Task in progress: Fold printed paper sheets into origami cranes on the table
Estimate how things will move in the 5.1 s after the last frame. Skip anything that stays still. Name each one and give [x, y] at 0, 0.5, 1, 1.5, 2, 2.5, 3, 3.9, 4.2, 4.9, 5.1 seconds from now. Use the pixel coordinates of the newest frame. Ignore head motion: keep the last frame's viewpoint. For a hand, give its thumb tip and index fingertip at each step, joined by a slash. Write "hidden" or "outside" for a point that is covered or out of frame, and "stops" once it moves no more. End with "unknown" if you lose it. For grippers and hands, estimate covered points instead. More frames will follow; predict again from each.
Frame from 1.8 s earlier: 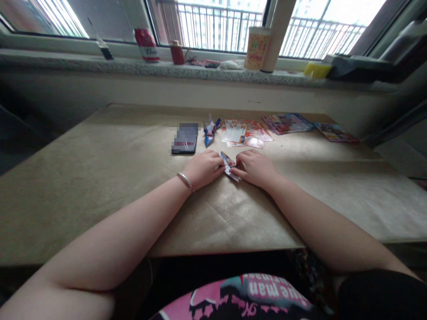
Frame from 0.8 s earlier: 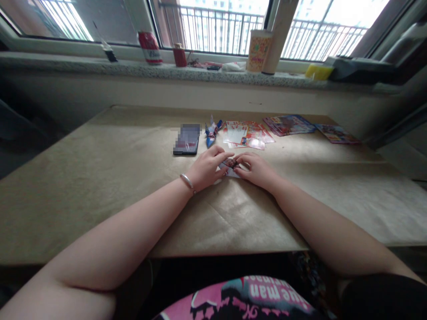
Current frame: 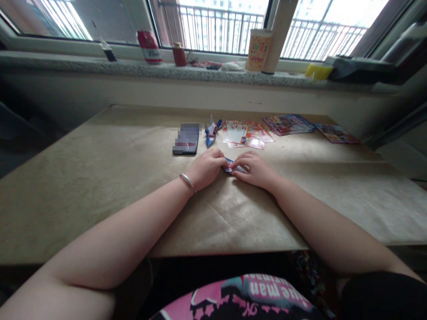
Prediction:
left hand: [220, 164]/[227, 169] [227, 168]/[228, 170] [227, 168]/[228, 169] [226, 167]/[226, 161] [225, 167]/[227, 160] [225, 168]/[226, 152] [224, 166]/[226, 149] [221, 166]/[224, 166] [220, 166]/[224, 169] [221, 171]/[221, 172] [221, 170]/[220, 172]
right hand: [233, 173]/[231, 170] [235, 169]/[231, 170] [237, 166]/[236, 164] [234, 167]/[235, 171] [234, 168]/[234, 165] [233, 167]/[232, 158] [233, 167]/[232, 161] [235, 167]/[231, 168] [237, 168]/[230, 170] [239, 170]/[233, 172] [239, 170]/[233, 172]

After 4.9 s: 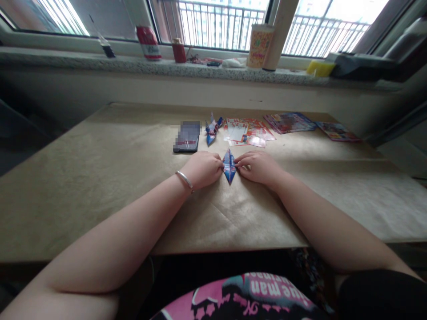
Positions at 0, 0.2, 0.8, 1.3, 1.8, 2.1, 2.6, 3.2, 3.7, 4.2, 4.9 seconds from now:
partly folded blue printed paper: [229, 166] [229, 166] [230, 166] [233, 162] [236, 161] [235, 160] [235, 161] [233, 161] [231, 161] stops
left hand: [222, 169]/[222, 170] [221, 168]/[221, 170] [222, 168]/[224, 168] [226, 174]/[231, 169] [230, 180]/[233, 163] [229, 174]/[231, 163] [225, 166]/[222, 165] [228, 167]/[227, 168] [226, 167]/[226, 169] [227, 167]/[228, 168] [226, 167]/[224, 171]
right hand: [239, 168]/[234, 170] [240, 168]/[234, 170] [235, 169]/[235, 169] [237, 169]/[235, 157] [244, 161]/[237, 152] [243, 163]/[237, 162] [250, 161]/[246, 163] [235, 168]/[232, 168] [236, 168]/[233, 166] [236, 166]/[235, 166] [233, 169]/[232, 170]

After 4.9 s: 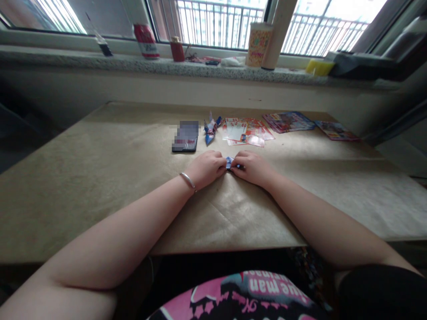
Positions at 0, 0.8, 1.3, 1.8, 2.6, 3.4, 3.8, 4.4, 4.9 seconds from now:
left hand: [225, 166]/[223, 170] [227, 167]/[225, 169] [226, 170]/[223, 170] [226, 166]/[224, 166] [224, 166]/[225, 166] [223, 166]/[230, 166] [220, 167]/[227, 169] [221, 168]/[223, 170] [215, 167]/[222, 169]
right hand: [232, 169]/[231, 169] [232, 168]/[230, 169] [230, 169]/[227, 170] [231, 166]/[236, 169] [231, 167]/[235, 169] [240, 163]/[230, 165] [240, 162]/[233, 165] [243, 162]/[236, 165] [244, 161]/[237, 164]

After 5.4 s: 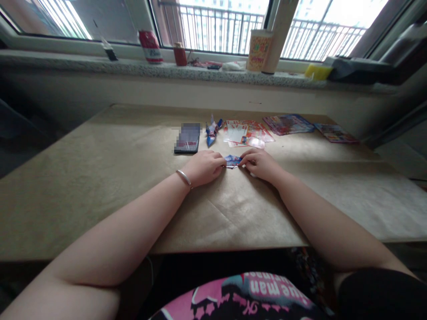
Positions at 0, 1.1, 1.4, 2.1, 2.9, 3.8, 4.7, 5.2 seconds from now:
left hand: [221, 167]/[226, 167] [230, 178]/[230, 168] [230, 178]/[230, 167] [228, 170]/[228, 170] stops
right hand: [246, 164]/[237, 167] [238, 170]/[232, 167] [237, 172]/[230, 170] [237, 169]/[233, 169] [236, 172]/[233, 171] [236, 170]/[237, 172] [235, 169]/[239, 170] [236, 170]/[235, 169]

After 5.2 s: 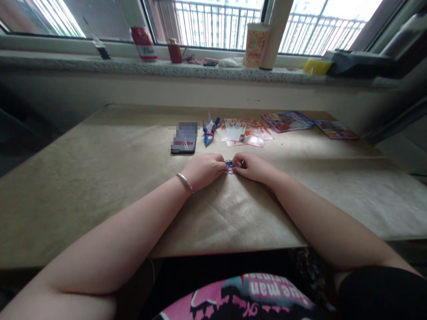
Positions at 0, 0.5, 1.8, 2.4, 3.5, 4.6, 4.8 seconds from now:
left hand: [225, 170]/[225, 172] [224, 166]/[226, 167] [220, 169]/[227, 168] [221, 169]/[224, 170] [218, 167]/[222, 170] [223, 170]/[227, 155] [222, 171]/[231, 152]
right hand: [234, 169]/[233, 168] [234, 167]/[231, 166] [236, 167]/[230, 168] [236, 167]/[231, 169] [242, 167]/[237, 169] [235, 171]/[231, 159] [234, 165]/[230, 151]

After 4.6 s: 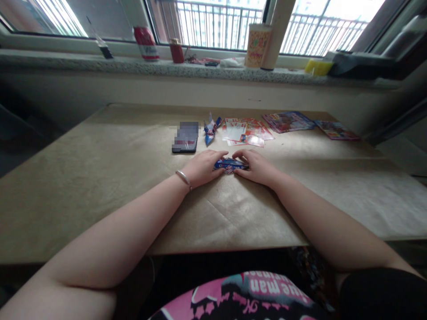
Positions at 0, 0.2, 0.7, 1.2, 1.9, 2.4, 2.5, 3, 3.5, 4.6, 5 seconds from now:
left hand: [224, 169]/[228, 154] [223, 170]/[232, 152] [227, 173]/[234, 152] [225, 167]/[232, 159] [224, 166]/[224, 164] [225, 169]/[227, 167] stops
right hand: [235, 171]/[232, 158] [235, 165]/[231, 151] [233, 165]/[233, 162] [236, 167]/[236, 164] [236, 166]/[234, 167] [234, 167]/[233, 167] [233, 167]/[233, 168] [234, 171]/[231, 172] [242, 168]/[239, 170] [234, 169]/[233, 171] [236, 168]/[235, 170]

